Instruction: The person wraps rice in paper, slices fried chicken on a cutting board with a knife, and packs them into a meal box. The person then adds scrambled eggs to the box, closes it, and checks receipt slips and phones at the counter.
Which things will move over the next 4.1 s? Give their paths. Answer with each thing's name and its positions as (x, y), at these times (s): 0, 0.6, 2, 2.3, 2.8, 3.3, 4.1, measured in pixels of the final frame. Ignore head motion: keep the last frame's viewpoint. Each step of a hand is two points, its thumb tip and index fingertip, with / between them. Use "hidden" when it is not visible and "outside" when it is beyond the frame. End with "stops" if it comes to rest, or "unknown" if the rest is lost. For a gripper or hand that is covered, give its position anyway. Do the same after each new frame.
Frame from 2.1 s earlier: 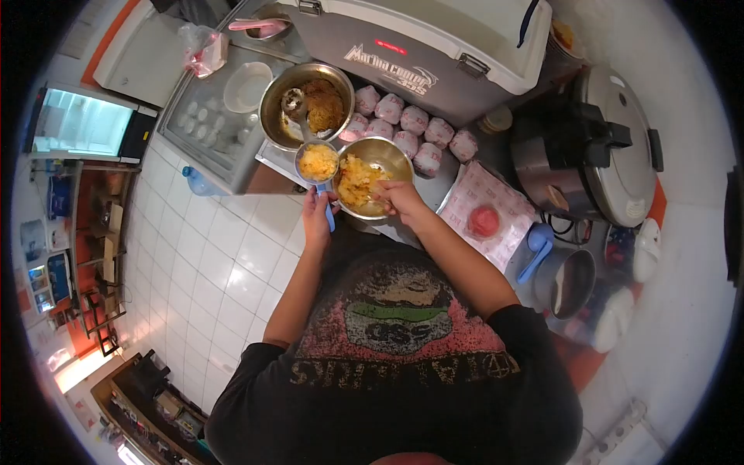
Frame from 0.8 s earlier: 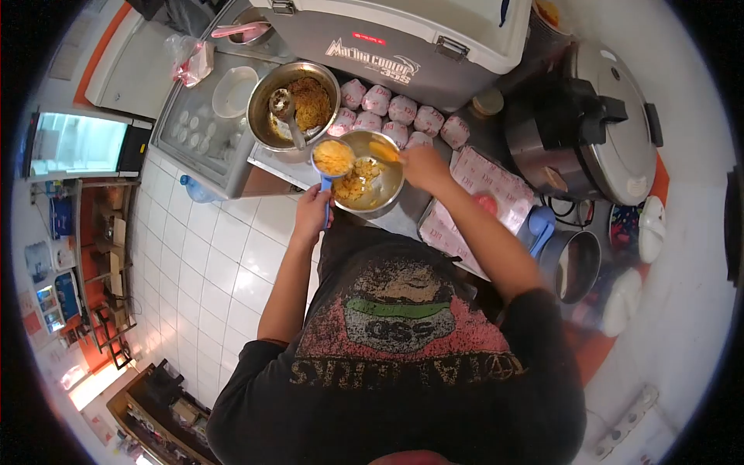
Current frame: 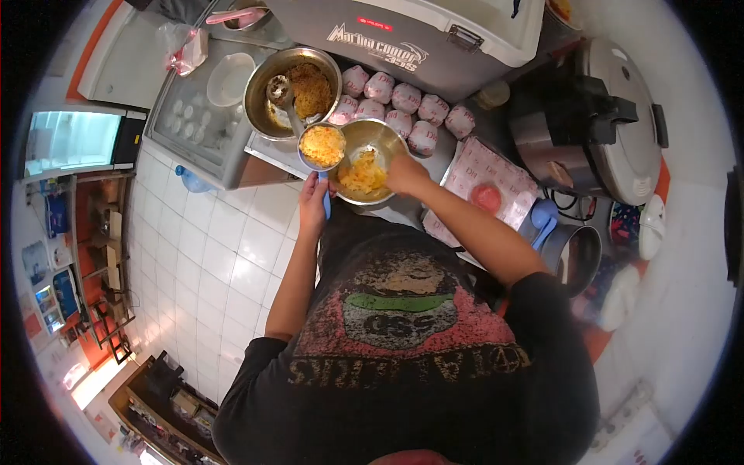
blue rice scoop: (322, 152) (320, 151) (365, 167) (366, 170) (356, 167) (350, 163) (333, 147)
yellow spatula with clear handle: (370, 178) (376, 153) (393, 138) (377, 168) (370, 169) (362, 165) (382, 150)
left hand: (325, 177)/(329, 170) (320, 179)/(321, 169) (355, 190)/(359, 185) (357, 194)/(362, 189) (343, 191)/(348, 184) (331, 186)/(338, 177) (307, 166)/(316, 159)
right hand: (392, 183)/(395, 181) (397, 160)/(394, 158) (416, 173)/(408, 157) (399, 175)/(400, 175) (395, 179)/(394, 178) (385, 174)/(387, 174) (399, 172)/(399, 177)

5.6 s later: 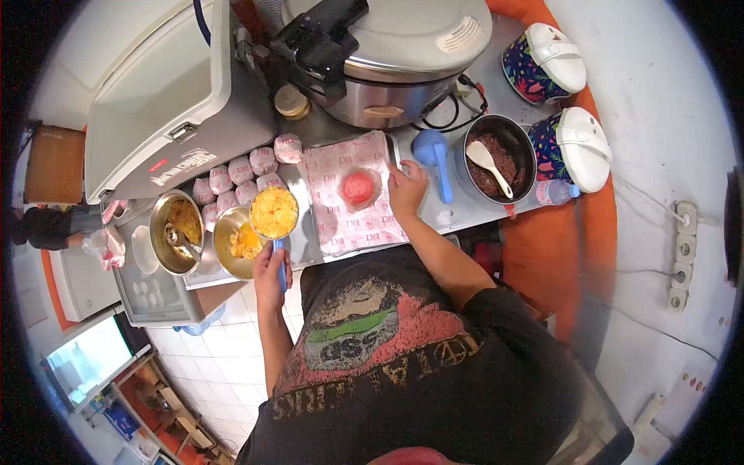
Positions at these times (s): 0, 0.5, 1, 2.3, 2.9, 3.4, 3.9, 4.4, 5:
blue rice scoop: (274, 219) (277, 215) (280, 214) (285, 218) (286, 216) (289, 219) (287, 221) (279, 219) (321, 207)
pink printed wrapping papers with red lid on top: (356, 191) (356, 191) (356, 191) (356, 190) (354, 192) (349, 196) (349, 199) (373, 192) (435, 8)
left hand: (279, 248)/(284, 242) (284, 242)/(287, 236) (286, 241)/(288, 233) (291, 246)/(294, 239) (291, 245)/(292, 238) (294, 249)/(296, 241) (290, 252)/(291, 242) (283, 249)/(286, 239) (318, 240)/(315, 224)
right hand: (393, 177)/(392, 166) (392, 180)/(391, 165) (392, 180)/(393, 164) (382, 177)/(381, 164) (361, 182)/(382, 158) (355, 195)/(368, 174) (351, 205)/(360, 172) (393, 216)/(381, 154) outside

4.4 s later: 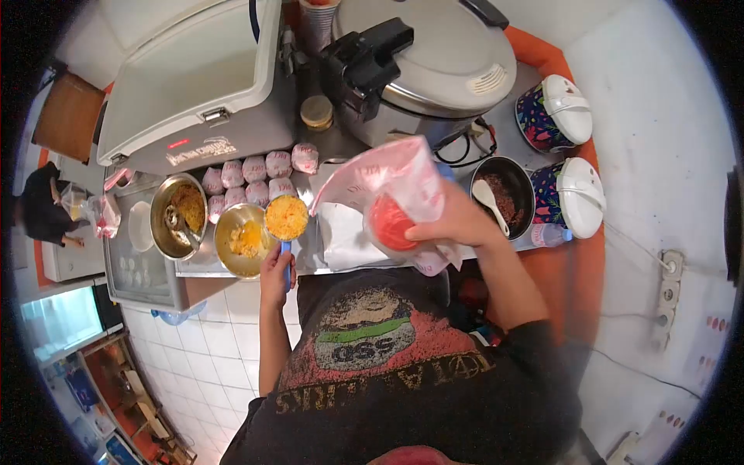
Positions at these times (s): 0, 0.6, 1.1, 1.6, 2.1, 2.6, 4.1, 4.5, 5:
blue rice scoop: (286, 223) (328, 219) (351, 212) (363, 216) (254, 227) (240, 244) stops
pink printed wrapping papers with red lid on top: (392, 209) (469, 51) stops
white paper wrap with yellow rice: (355, 236) (355, 236) (355, 236) (355, 236) (355, 236) (355, 236) (346, 221) (346, 229) (363, 207)
left hand: (289, 252)/(292, 243) (323, 249)/(321, 234) (339, 236)/(333, 214) (343, 248)/(354, 224) (265, 265)/(251, 245) (246, 271)/(230, 257) (346, 182)/(343, 180) (346, 184)/(346, 181) (346, 191)/(345, 188)
right hand: (411, 233)/(405, 176) (481, 27)/(477, 29) (565, 119)/(562, 102) (475, 183)/(473, 170) (416, 169)/(413, 158) (416, 182)/(413, 173) (435, 182)/(433, 176) (381, 180)/(380, 172) (388, 175)/(387, 170)

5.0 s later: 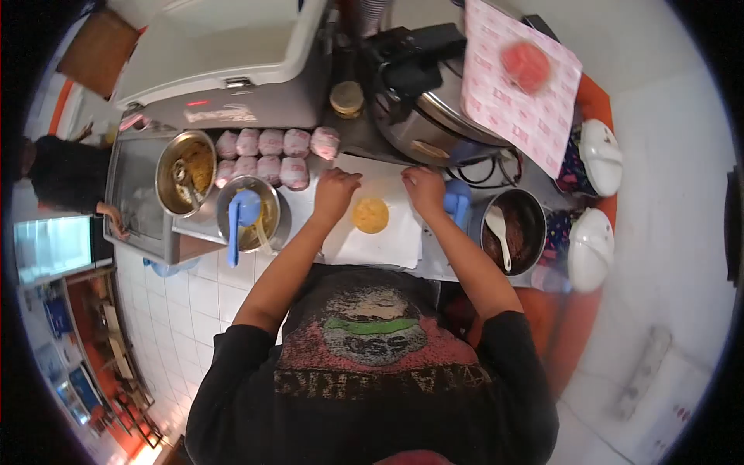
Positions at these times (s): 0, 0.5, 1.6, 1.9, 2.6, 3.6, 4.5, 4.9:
left hand: (358, 188)/(359, 184) (356, 204)/(357, 201) (351, 239)/(355, 249) (351, 235)/(348, 223) (346, 213)/(346, 208) (341, 213)/(346, 206) (345, 223)/(352, 207) (373, 231)/(379, 225)
right hand: (405, 182)/(406, 176) (400, 198)/(399, 198) (380, 251)/(375, 227) (381, 238)/(377, 227) (391, 210)/(390, 207) (393, 214)/(391, 204) (355, 210)/(377, 193) (372, 224)/(390, 197)

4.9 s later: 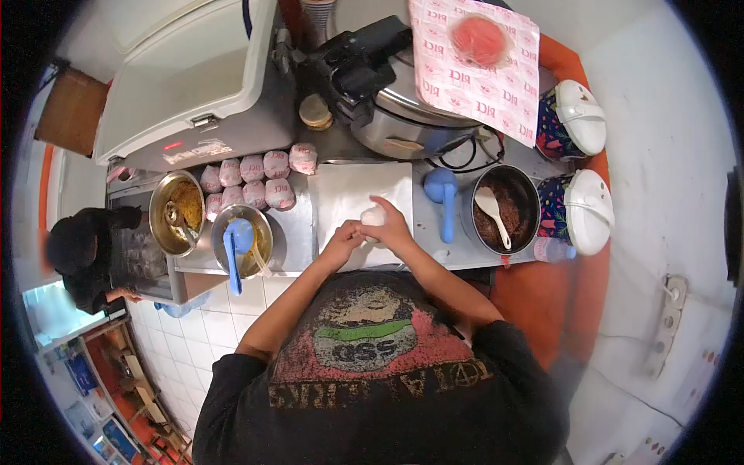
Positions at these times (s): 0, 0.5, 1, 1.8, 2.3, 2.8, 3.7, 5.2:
blue rice scoop: (237, 241) (237, 241) (237, 241) (237, 241) (237, 241) (237, 241) (214, 261) (123, 153)
small steel mixing bowl: (242, 241) (242, 241) (242, 241) (242, 241) (242, 241) (242, 241) (228, 258) (126, 142)
yellow spatula with clear handle: (257, 256) (257, 256) (257, 256) (257, 256) (257, 256) (257, 256) (239, 274) hidden
pink printed wrapping papers with red lid on top: (477, 58) (477, 58) (477, 58) (455, 115) (355, 222) (361, 215) stops
white paper wrap with yellow rice: (372, 217) (438, 252) (458, 239) (515, 229) (407, 271) (422, 258) (359, 253) (263, 377)
left hand: (364, 236)/(369, 229) (419, 133)/(417, 122) (426, 100)/(402, 92) (401, 185)/(409, 145) (334, 266)/(335, 251) (320, 235)/(308, 212) (212, 289)/(211, 282) (120, 162)/(127, 160)
right hand: (361, 229)/(375, 199) (430, 247)/(437, 234) (455, 234)/(462, 216) (531, 219)/(511, 195) (402, 267)/(402, 253) (413, 252)/(420, 237) (347, 246)/(356, 229) (257, 369)/(273, 364)

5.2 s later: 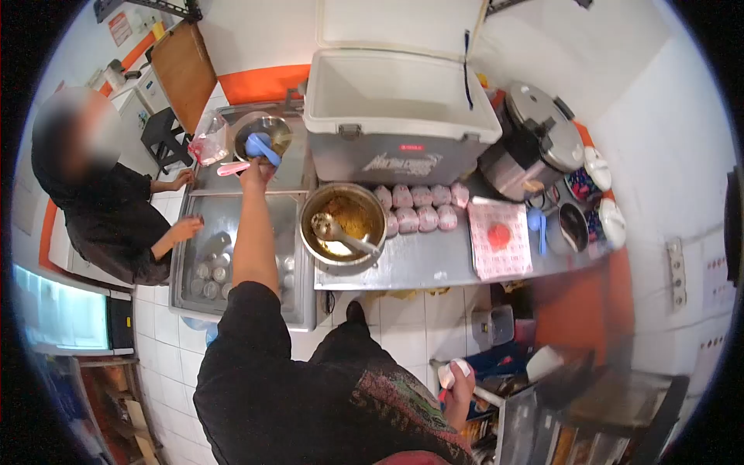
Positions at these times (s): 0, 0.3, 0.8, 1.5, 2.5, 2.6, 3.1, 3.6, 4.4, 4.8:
white paper wrap with yellow rice: (453, 373) (424, 449) outside outside outside outside hidden hidden hidden hidden
left hand: (257, 154)/(260, 158) (343, 251)/(342, 251) outside unknown
right hand: (452, 363)/(460, 358) (430, 443)/(437, 439) outside outside outside outside outside unknown

